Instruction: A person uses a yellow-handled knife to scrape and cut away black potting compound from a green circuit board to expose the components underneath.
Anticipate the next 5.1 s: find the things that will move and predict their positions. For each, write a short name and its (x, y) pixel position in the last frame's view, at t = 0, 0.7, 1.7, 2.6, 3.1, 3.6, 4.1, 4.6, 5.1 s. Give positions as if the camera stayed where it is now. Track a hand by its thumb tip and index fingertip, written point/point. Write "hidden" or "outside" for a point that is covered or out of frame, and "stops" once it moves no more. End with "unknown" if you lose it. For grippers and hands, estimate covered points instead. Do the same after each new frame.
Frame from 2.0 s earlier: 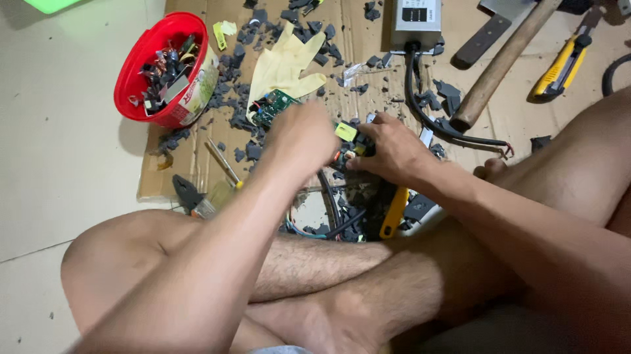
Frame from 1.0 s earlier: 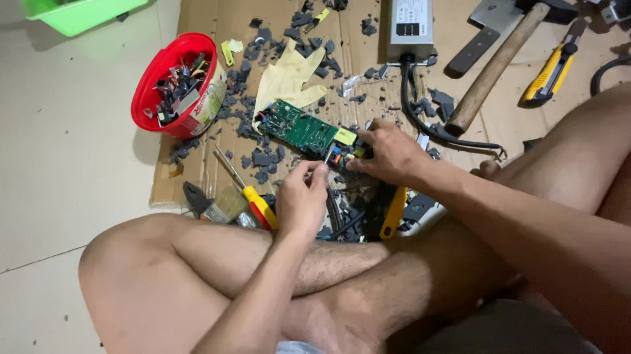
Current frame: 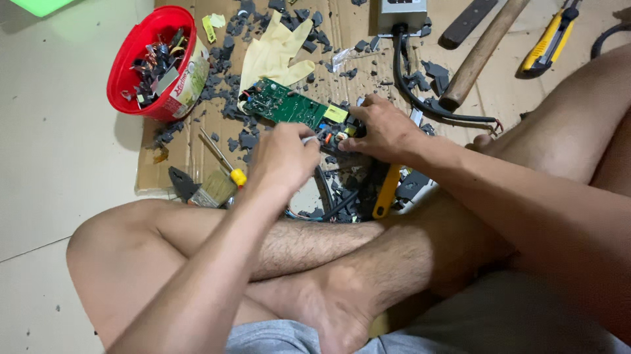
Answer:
green circuit board: (306, 112) (317, 112) (319, 111) (313, 109) (317, 115) (308, 127) (320, 117) (343, 107) (322, 118)
small metal-tipped prying tool: (310, 141) (325, 130) hidden (344, 136) (335, 140) (320, 154) (331, 149) (342, 144) (336, 151)
small light-blue component: hidden hidden hidden (350, 122) (352, 121) (346, 126) (352, 127) (362, 125) (361, 129)
left hand: (318, 153)/(322, 150) (309, 136)/(317, 147) (322, 141)/(323, 152) (337, 140)/(325, 148) (347, 150)/(331, 150) (318, 159)/(317, 174) (333, 173)/(333, 190) (348, 155)/(346, 181) (336, 153)/(324, 180)
right hand: (343, 151)/(351, 117) (342, 154)/(352, 120) (341, 155)/(351, 120) (335, 155)/(354, 121) (354, 86)/(351, 128) (322, 117)/(318, 155) (331, 114)/(318, 138) (353, 78)/(332, 121) (328, 102)/(319, 138)

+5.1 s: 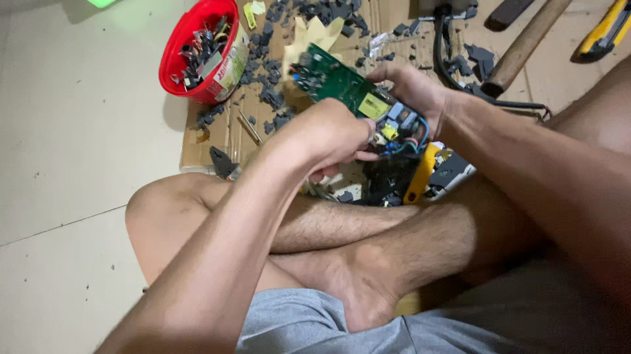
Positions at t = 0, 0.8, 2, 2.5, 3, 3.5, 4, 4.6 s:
green circuit board: (357, 98) (386, 84) (386, 86) (419, 74) (384, 92) (415, 77) (382, 102) (379, 122)
small metal-tipped prying tool: (371, 128) (381, 122) (381, 139) (402, 115) (378, 141) (404, 119) (348, 123) (349, 163)
small light-blue component: (396, 111) hidden hidden hidden hidden hidden (388, 140) (372, 150)
left hand: (370, 130)/(358, 156) (406, 153)/(407, 158) (381, 129)/(383, 147) (397, 131)/(402, 141) (374, 137)/(372, 153) (397, 121)/(403, 130) (355, 138)/(347, 135) (348, 176)/(337, 179)
right hand: (364, 83)/(353, 118) (398, 60)/(368, 89) (394, 45)/(361, 105) (446, 35)/(392, 75) (391, 50)/(368, 79) (448, 41)/(392, 72) (397, 91)/(388, 110) (398, 119)/(408, 95)

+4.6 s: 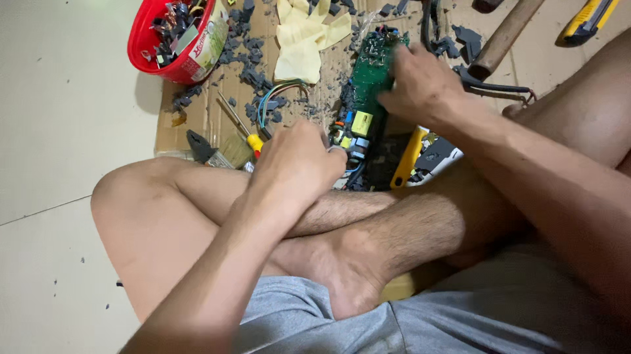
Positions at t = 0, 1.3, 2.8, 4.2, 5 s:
green circuit board: (365, 106) (364, 106) (341, 97) (342, 96) (339, 101)
small metal-tipped prying tool: (333, 148) (339, 137) (312, 129) (320, 136) (269, 122)
small light-blue component: (362, 143) (362, 143) (362, 143) (362, 143) (249, 72)
left hand: (332, 161)/(321, 164) (338, 144)/(333, 152) (316, 137)/(302, 141) (324, 144)/(313, 150) (263, 121)/(271, 131)
right hand: (384, 104)/(395, 79) (379, 138)/(354, 95) (352, 133)/(348, 97) (357, 133)/(346, 91) (344, 155)/(353, 138)

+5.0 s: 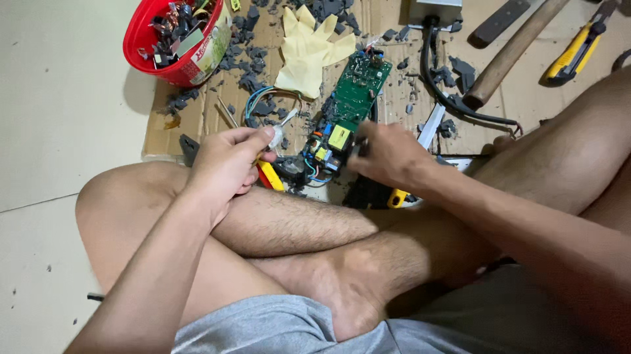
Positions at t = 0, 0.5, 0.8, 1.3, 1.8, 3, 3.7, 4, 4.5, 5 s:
small metal-tipped prying tool: (275, 136) (268, 134) (276, 138) (309, 171) (316, 167) (312, 166) (331, 170) (314, 167) (309, 164) (305, 160)
small light-blue component: (262, 81) (181, 14) hidden hidden hidden hidden hidden hidden hidden hidden
left hand: (270, 135)/(276, 144) (266, 134)/(266, 152) (273, 134)/(280, 144) (298, 176)/(304, 181) (311, 174)/(309, 171) (310, 167)/(313, 169) (335, 171)/(327, 171) (310, 171)/(311, 173) (315, 157)/(318, 157) (304, 160)/(306, 169)
right hand: (343, 172)/(352, 155) (271, 36)/(268, 13) (359, 124)/(350, 116) (351, 156)/(339, 92) (347, 165)/(335, 98) (347, 167)/(340, 93) (344, 172)/(339, 94) (343, 169)/(339, 93) (345, 164)/(338, 92) (346, 172)/(340, 94)

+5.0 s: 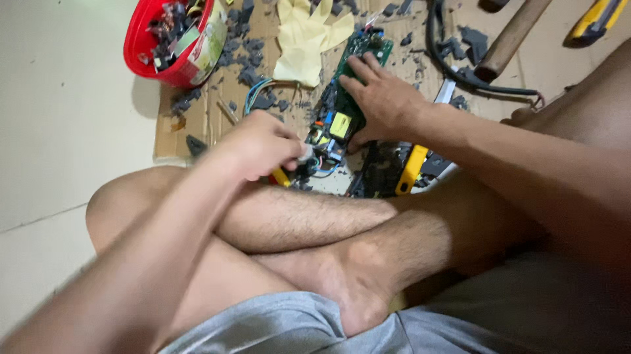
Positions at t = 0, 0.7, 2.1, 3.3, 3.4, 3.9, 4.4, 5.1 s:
small metal-tipped prying tool: (305, 152) (303, 152) (308, 152) hidden hidden (304, 143) (306, 142) (309, 140)
left hand: (303, 153)/(307, 162) (301, 154)/(304, 171) (298, 139)/(294, 151) (328, 152)/(338, 166) (318, 136)/(326, 142) (305, 146)/(303, 144) (306, 136)/(318, 130) (300, 144)/(311, 141)
right hand: (353, 160)/(341, 80) (353, 151)/(339, 80) (328, 55)/(339, 58) (332, 56)/(346, 56) (331, 54)/(346, 56) stops

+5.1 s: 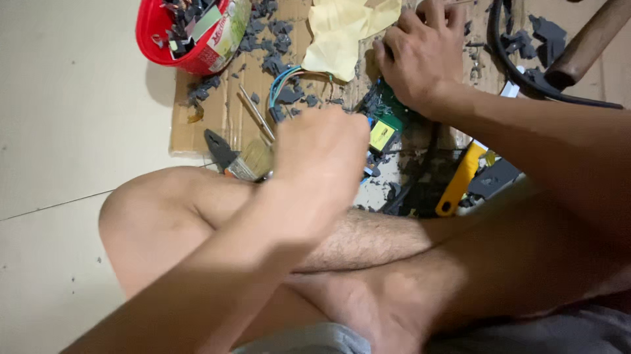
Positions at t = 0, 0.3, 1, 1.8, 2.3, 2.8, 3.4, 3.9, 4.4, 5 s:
small metal-tipped prying tool: (346, 151) (347, 150) (346, 156) (345, 164) (342, 162) (339, 161) (341, 159) (343, 157) hidden hidden
left hand: (336, 154)/(347, 150) (351, 162)/(345, 166) (366, 147)/(380, 160) (335, 170)/(334, 171) (330, 163)/(344, 164) (340, 164)/(335, 169) (346, 149)/(354, 148) (342, 162)/(328, 169) (333, 181)/(325, 175) (359, 190)/(361, 196)
right hand: (375, 40)/(393, 43) (375, 46)/(394, 44) (377, 45)/(394, 43) (366, 85)/(382, 79) (365, 72)/(384, 62) (366, 68)/(384, 61) (374, 68)/(387, 61) (376, 65)/(387, 62) (368, 72)/(385, 68) (368, 70)/(389, 66)

